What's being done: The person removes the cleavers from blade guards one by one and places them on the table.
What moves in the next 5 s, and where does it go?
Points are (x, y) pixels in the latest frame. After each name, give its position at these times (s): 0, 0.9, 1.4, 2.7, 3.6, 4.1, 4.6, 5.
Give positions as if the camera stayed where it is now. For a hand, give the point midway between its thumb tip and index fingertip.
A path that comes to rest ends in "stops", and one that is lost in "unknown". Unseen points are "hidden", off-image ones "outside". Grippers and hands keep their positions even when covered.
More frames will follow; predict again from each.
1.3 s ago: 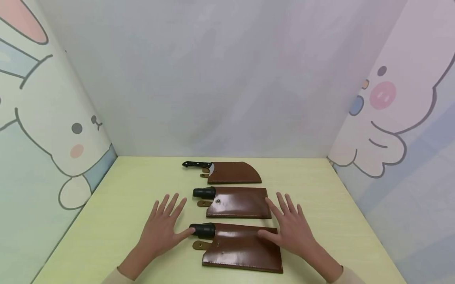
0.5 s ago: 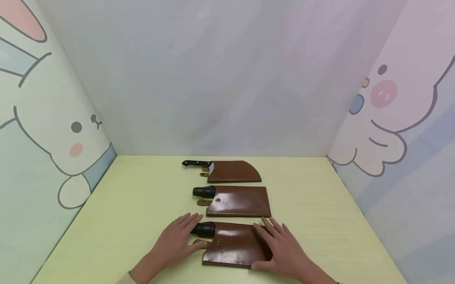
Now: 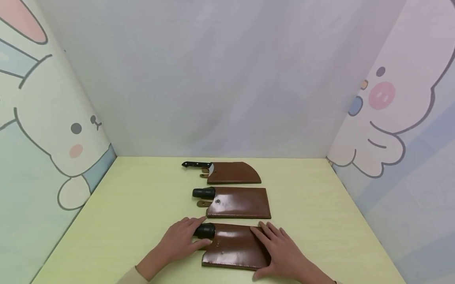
rectangular brown leather blade guard: (241, 247) (241, 247) (240, 247) (240, 240) (242, 239) (243, 239) (246, 237) (249, 236)
left hand: (208, 233) (206, 236) (205, 235) (193, 226) (188, 226) (185, 226) (179, 226) (176, 226)
right hand: (252, 255) (253, 254) (254, 253) (256, 244) (259, 244) (260, 243) (264, 241) (267, 241)

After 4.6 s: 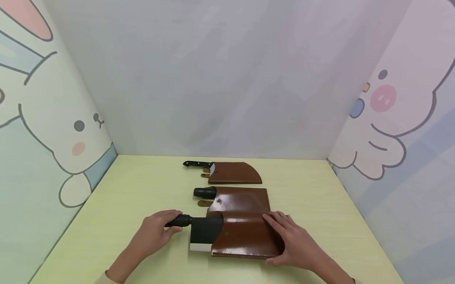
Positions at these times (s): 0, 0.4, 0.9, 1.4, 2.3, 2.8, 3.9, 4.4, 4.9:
black-bladed cleaver: (203, 230) (201, 232) (199, 233) (198, 235) (194, 239) (190, 239) stops
rectangular brown leather blade guard: (247, 237) (250, 236) (256, 237) (264, 239) (275, 241) (281, 243) stops
left hand: (180, 225) (177, 225) (171, 225) (166, 228) (159, 234) (156, 234) (156, 237) (160, 230) (181, 205)
right hand: (265, 242) (268, 241) (274, 243) (280, 244) (291, 247) (297, 249) (296, 252) (296, 244) (282, 218)

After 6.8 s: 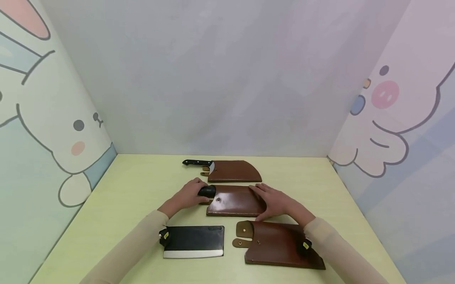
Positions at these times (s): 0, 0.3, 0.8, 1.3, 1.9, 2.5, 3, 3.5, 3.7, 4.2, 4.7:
rectangular brown leather blade guard: (238, 201) (238, 202) (237, 200) (236, 198) (235, 198) (235, 199) (240, 200) (244, 200) (245, 201) (247, 201) (251, 200)
left hand: (207, 196) (206, 196) (206, 194) (205, 191) (202, 192) (202, 193) (198, 195) (192, 193) (191, 194) (186, 194) (182, 194)
right hand: (253, 205) (253, 205) (254, 203) (255, 202) (254, 202) (255, 203) (259, 204) (263, 204) (262, 205) (265, 204) (269, 204)

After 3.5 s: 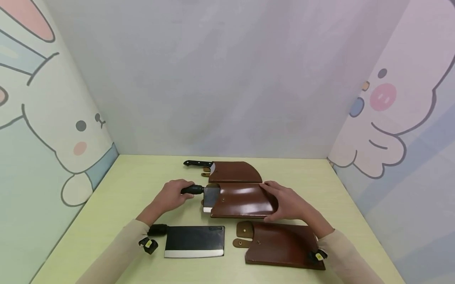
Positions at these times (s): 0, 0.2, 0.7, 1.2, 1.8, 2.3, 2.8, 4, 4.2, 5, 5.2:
black-bladed cleaver: (208, 196) (208, 196) (206, 197) (205, 198) (204, 198) (203, 197) (201, 195) (193, 201) stops
rectangular brown leather blade guard: (245, 200) (245, 201) (247, 201) (251, 201) (254, 200) (256, 199) (261, 199) (270, 202) stops
left hand: (193, 194) (192, 194) (186, 194) (183, 194) (179, 194) (175, 193) (168, 192) (161, 196) stops
right hand: (263, 204) (263, 205) (265, 205) (269, 204) (273, 204) (276, 203) (281, 203) (289, 206) stops

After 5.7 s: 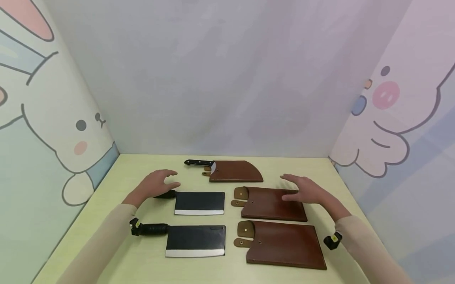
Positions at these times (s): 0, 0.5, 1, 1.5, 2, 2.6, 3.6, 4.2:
left hand: (176, 181) (187, 164) (189, 162) (192, 164) (192, 165) (195, 163) (194, 166) (189, 166)
right hand: (283, 189) (263, 174) (252, 173) (248, 175) (249, 175) (254, 173) (259, 178) (259, 181)

